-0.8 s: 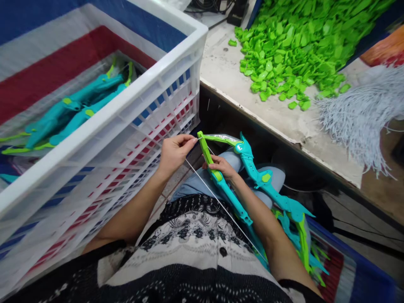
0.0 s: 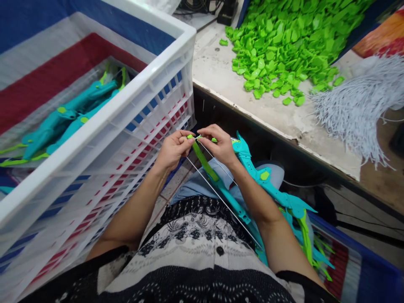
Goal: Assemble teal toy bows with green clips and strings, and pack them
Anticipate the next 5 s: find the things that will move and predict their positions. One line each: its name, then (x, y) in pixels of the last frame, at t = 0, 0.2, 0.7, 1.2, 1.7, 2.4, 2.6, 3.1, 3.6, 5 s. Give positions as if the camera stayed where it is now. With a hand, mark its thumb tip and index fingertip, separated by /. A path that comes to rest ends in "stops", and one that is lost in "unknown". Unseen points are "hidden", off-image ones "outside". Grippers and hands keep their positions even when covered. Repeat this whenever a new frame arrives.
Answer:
teal toy bow with green tips: (243, 216) (242, 215) (245, 207) (245, 219) (246, 218) (245, 218) (243, 220) (250, 214) (255, 213) (266, 182)
teal toy bow with green tips: (264, 177) (264, 177) (264, 177) (264, 177) (264, 177) (264, 177) (264, 177) (264, 177) (275, 189) (288, 176)
white string: (218, 195) (217, 194) (235, 190) (235, 205) (239, 206) (229, 203) (222, 203) (213, 196) (227, 223) hidden
left hand: (197, 139)/(193, 137) (198, 140)/(193, 137) (211, 129)/(212, 135) (203, 129)/(199, 129) (203, 131)/(200, 133) (207, 143)/(205, 143) (208, 143)/(207, 143) (183, 154)/(184, 151) (199, 190)/(202, 185) (267, 159)/(275, 158)
right hand: (201, 139)/(199, 134) (197, 135)/(199, 140) (223, 122)/(222, 126) (207, 135)/(204, 137) (204, 134)/(198, 123) (209, 137)/(207, 141) (208, 139)/(207, 143) (233, 157)/(232, 153) (260, 177)/(258, 166) unknown

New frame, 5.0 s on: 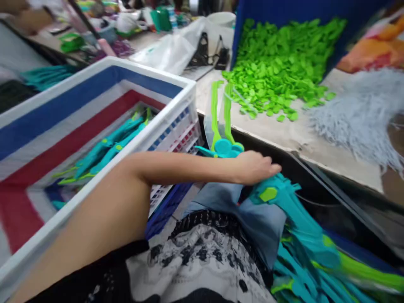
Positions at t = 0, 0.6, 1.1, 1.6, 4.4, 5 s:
teal toy bow with green tips: (265, 192) (73, 138) (112, 163) (109, 167) hidden hidden
teal toy bow with green tips: (281, 183) (76, 129) (110, 155) (110, 158) hidden hidden
left hand: (260, 170)/(269, 169) (81, 144)/(72, 138) (113, 169)/(112, 163) (111, 172)/(112, 168) unknown

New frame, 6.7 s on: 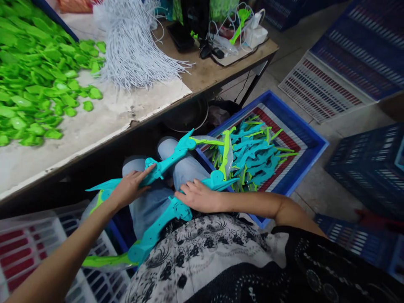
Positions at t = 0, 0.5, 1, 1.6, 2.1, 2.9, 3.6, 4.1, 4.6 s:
teal toy bow with green tips: (153, 170) (153, 173) (153, 173) (153, 173) (146, 169) (148, 167) (146, 167) (142, 169) (144, 170)
teal toy bow with green tips: (180, 208) (187, 157) (120, 85) (173, 199) stops
small green clip: hidden hidden hidden hidden (88, 114) (110, 112) (106, 121) (136, 164) (144, 169)
right hand: (185, 196)/(180, 194) (198, 160)/(190, 146) (122, 156)/(145, 110) (106, 128)/(106, 126) (82, 120)/(84, 119) (110, 114)/(104, 112) (108, 124)/(104, 117) (139, 168)/(136, 163) (145, 171)/(144, 168)

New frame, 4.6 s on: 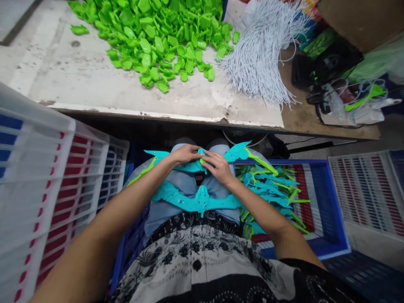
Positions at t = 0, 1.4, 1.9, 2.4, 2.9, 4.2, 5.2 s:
teal toy bow with green tips: (202, 200) (202, 200) (202, 200) (202, 200) (202, 200) (205, 201) (210, 190)
small green clip: hidden (199, 100) (202, 110) (205, 161) (205, 162) hidden hidden
small green clip: hidden hidden hidden hidden hidden (229, 154) (209, 196)
left hand: (206, 157)/(205, 156) (204, 164)/(204, 157) (208, 153)/(205, 155) (207, 150)/(207, 152) (208, 158)/(203, 154) (200, 214)/(206, 190) (213, 193)/(207, 189)
right hand: (203, 164)/(201, 160) (201, 96)/(201, 98) (209, 114)/(202, 114) (206, 166)/(204, 161) (203, 162)/(209, 146) (226, 159)/(227, 151) (209, 200)/(208, 192)

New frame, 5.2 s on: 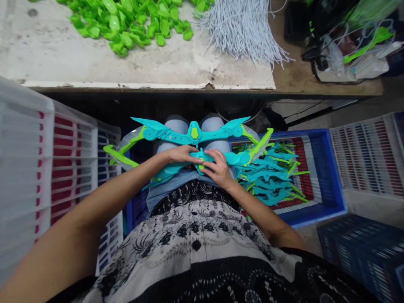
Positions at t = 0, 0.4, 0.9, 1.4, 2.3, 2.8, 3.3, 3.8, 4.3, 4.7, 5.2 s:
teal toy bow with green tips: (201, 160) (201, 161) (195, 166) (195, 166) (196, 166) (196, 167) (193, 162) (188, 157) stops
small green clip: hidden hidden hidden (169, 41) (198, 162) (196, 169) (190, 158) stops
white string: hidden hidden hidden hidden hidden hidden hidden (279, 43) (282, 102) (269, 110) (272, 125)
white string: hidden hidden hidden hidden hidden hidden hidden hidden hidden (266, 106) (270, 122)
left hand: (204, 161)/(199, 160) (204, 164)/(198, 161) (191, 177)/(201, 164) (195, 172)/(199, 154) (197, 159)/(195, 163) (199, 164)/(198, 163) (197, 156)/(195, 156) (188, 116)/(186, 119) unknown
right hand: (201, 170)/(200, 163) (198, 171)/(200, 153) (185, 71)/(182, 75) (169, 42)/(164, 41) (198, 169)/(197, 162) (194, 172)/(196, 163) (209, 137)/(208, 131) (277, 73)/(276, 75) (285, 128)/(283, 128) (269, 139)/(261, 138) (274, 163)/(266, 162)

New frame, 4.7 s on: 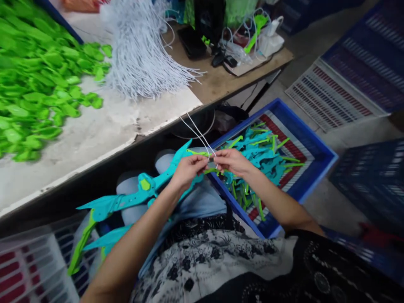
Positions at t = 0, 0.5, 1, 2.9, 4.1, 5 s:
teal toy bow with green tips: (146, 187) (146, 187) (146, 187) (146, 187) (149, 185) (153, 182)
teal toy bow with green tips: (155, 215) (155, 215) (157, 212) (165, 232) stops
white string: (201, 133) (214, 141) (217, 132) (212, 136) (211, 130) (162, 192)
white string: (194, 133) (210, 139) (210, 134) (189, 223) hidden hidden
left hand: (212, 160)/(208, 163) (235, 176)/(231, 178) (233, 177)/(235, 176) outside (216, 166)/(217, 164) (33, 264)/(42, 268)
right hand: (213, 160)/(211, 158) (234, 175)/(230, 173) (247, 171)/(246, 173) (244, 175)/(247, 180) (233, 159)/(230, 161) (231, 160)/(233, 145)

